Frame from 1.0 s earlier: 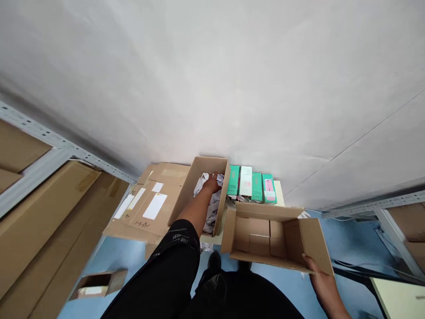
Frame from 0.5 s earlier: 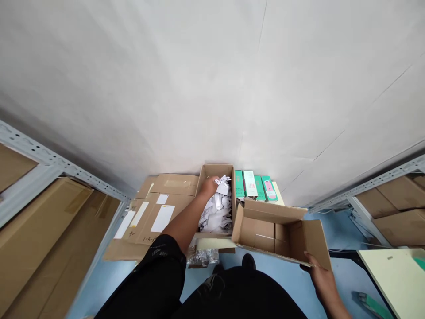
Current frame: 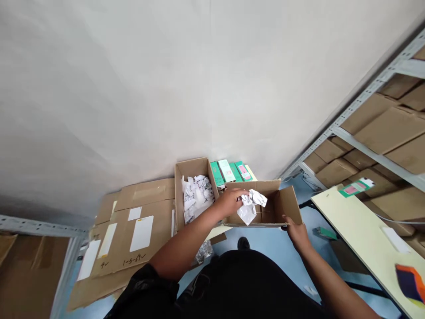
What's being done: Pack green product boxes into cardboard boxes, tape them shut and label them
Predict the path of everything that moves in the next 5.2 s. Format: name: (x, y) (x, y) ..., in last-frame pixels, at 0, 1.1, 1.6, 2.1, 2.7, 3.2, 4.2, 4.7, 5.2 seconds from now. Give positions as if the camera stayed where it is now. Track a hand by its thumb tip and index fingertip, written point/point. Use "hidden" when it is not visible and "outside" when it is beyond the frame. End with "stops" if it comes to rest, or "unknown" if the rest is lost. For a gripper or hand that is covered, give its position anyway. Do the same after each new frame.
brown cardboard box with white labels: hidden (390, 229) (397, 215) (399, 207) (399, 207) (399, 207) (399, 207) (386, 210) (381, 213)
crumpled white packing paper: (250, 205) (350, 211) stops
green product box: (356, 187) (356, 187) (356, 187) (351, 180) (344, 182) (368, 169) (359, 216) (362, 220) (362, 220)
left hand: (243, 203)/(247, 192) (356, 206)/(352, 203) (371, 201)/(367, 194) (370, 178)/(365, 170) (368, 180)/(365, 173) (390, 155)/(382, 151) (375, 201)/(375, 198) (363, 197)/(360, 190) (356, 202)/(356, 189)

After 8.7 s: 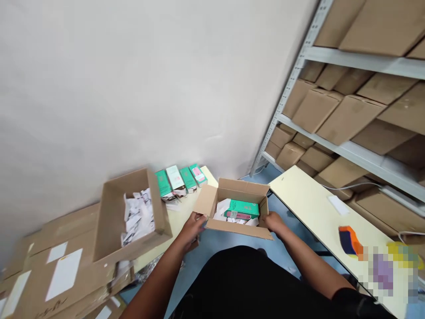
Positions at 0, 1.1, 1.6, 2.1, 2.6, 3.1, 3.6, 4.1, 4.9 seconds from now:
brown cardboard box with white labels: (238, 209) (326, 191) (327, 184) (329, 185) stops
orange and blue tape dispenser: (351, 243) (351, 243) (351, 243) (351, 243) (351, 243) (345, 236) (359, 235) (337, 191) (325, 189)
left hand: (206, 213)/(205, 211) (307, 182)/(299, 187) (306, 179)/(309, 179) (312, 169)/(310, 174) (317, 179)/(319, 179) (314, 179)/(317, 180) (316, 184)/(321, 188) (326, 173)/(323, 180) (291, 171)/(292, 173)
right hand: (262, 219)/(261, 221) (347, 213)/(346, 216) (350, 203)/(340, 202) (340, 200)/(344, 201) (337, 199)/(345, 202) (345, 234)/(348, 236) (363, 232)/(358, 236) (345, 184)/(343, 193) (331, 185)/(335, 191)

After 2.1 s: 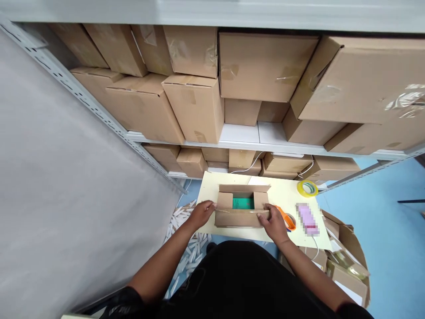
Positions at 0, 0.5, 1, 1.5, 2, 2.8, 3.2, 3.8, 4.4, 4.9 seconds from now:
orange and blue tape dispenser: (286, 219) (286, 219) (281, 217) (288, 212) (252, 204) (242, 209) (241, 208) (242, 207) (300, 211) (284, 210)
left hand: (215, 203)/(218, 207) (228, 208)/(230, 203) (227, 208)/(230, 204) (231, 213)/(238, 211) (230, 201)/(234, 206) (202, 210)/(205, 210) (215, 210)/(215, 203) (231, 220)/(224, 198) stops
right hand: (259, 215)/(262, 206) (257, 214)/(264, 207) (281, 225)/(283, 223) (289, 218)/(288, 220) (252, 206)/(256, 210) (243, 209)/(250, 210) (242, 210)/(248, 211) (243, 209)/(251, 208) (299, 211)/(307, 213) (277, 209)/(287, 209)

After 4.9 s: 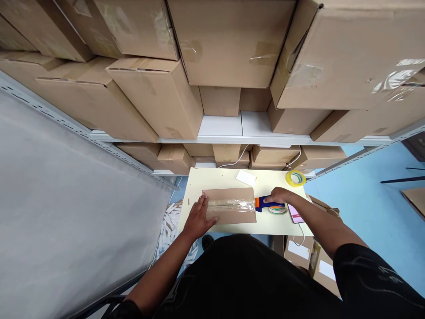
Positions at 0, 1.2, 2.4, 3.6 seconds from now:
orange and blue tape dispenser: (270, 205) (268, 209) (267, 213) (266, 248)
left hand: (216, 218)/(208, 196) (206, 215)/(205, 209) (254, 200)/(254, 195) (254, 197)/(252, 193)
right hand: (263, 205)/(273, 203) (248, 214)/(249, 207) (271, 224)/(271, 220) (270, 239)/(265, 248)

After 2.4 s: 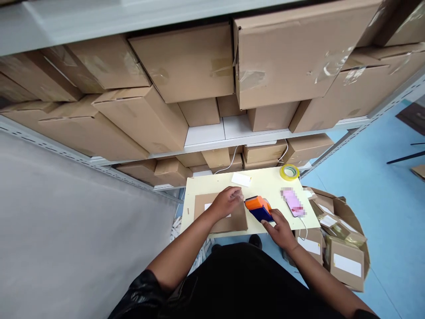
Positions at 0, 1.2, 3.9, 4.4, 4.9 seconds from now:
brown cardboard box with white labels: (219, 214) (225, 213) (215, 203) (209, 205) (214, 199)
orange and blue tape dispenser: (260, 209) (267, 245) (244, 226) (241, 202) (242, 236)
left hand: (241, 198)/(242, 193) (249, 196)/(247, 193) (228, 234)/(219, 210) (204, 228)/(206, 203) (222, 217)/(212, 197)
right hand: (263, 220)/(264, 216) (269, 236)/(266, 246) (247, 218)/(240, 223) (240, 193)/(239, 201) (246, 228)/(238, 234)

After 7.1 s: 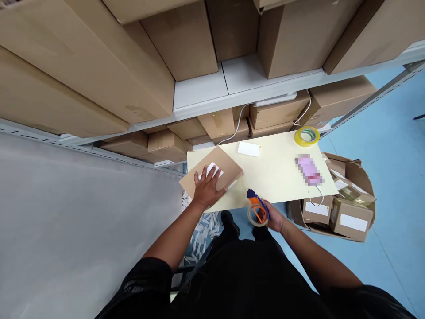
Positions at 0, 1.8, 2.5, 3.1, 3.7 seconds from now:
brown cardboard box with white labels: (212, 177) (216, 166) (215, 169) (223, 180) (225, 177)
orange and blue tape dispenser: (258, 208) (249, 210) (273, 185) (279, 183) (279, 183)
left hand: (227, 188)/(221, 169) (225, 193)/(225, 170) (235, 188)/(226, 170) (202, 170)/(200, 169) (207, 194)/(201, 183)
right hand: (258, 200)/(253, 207) (251, 200)/(249, 208) (271, 192)/(274, 193) unknown

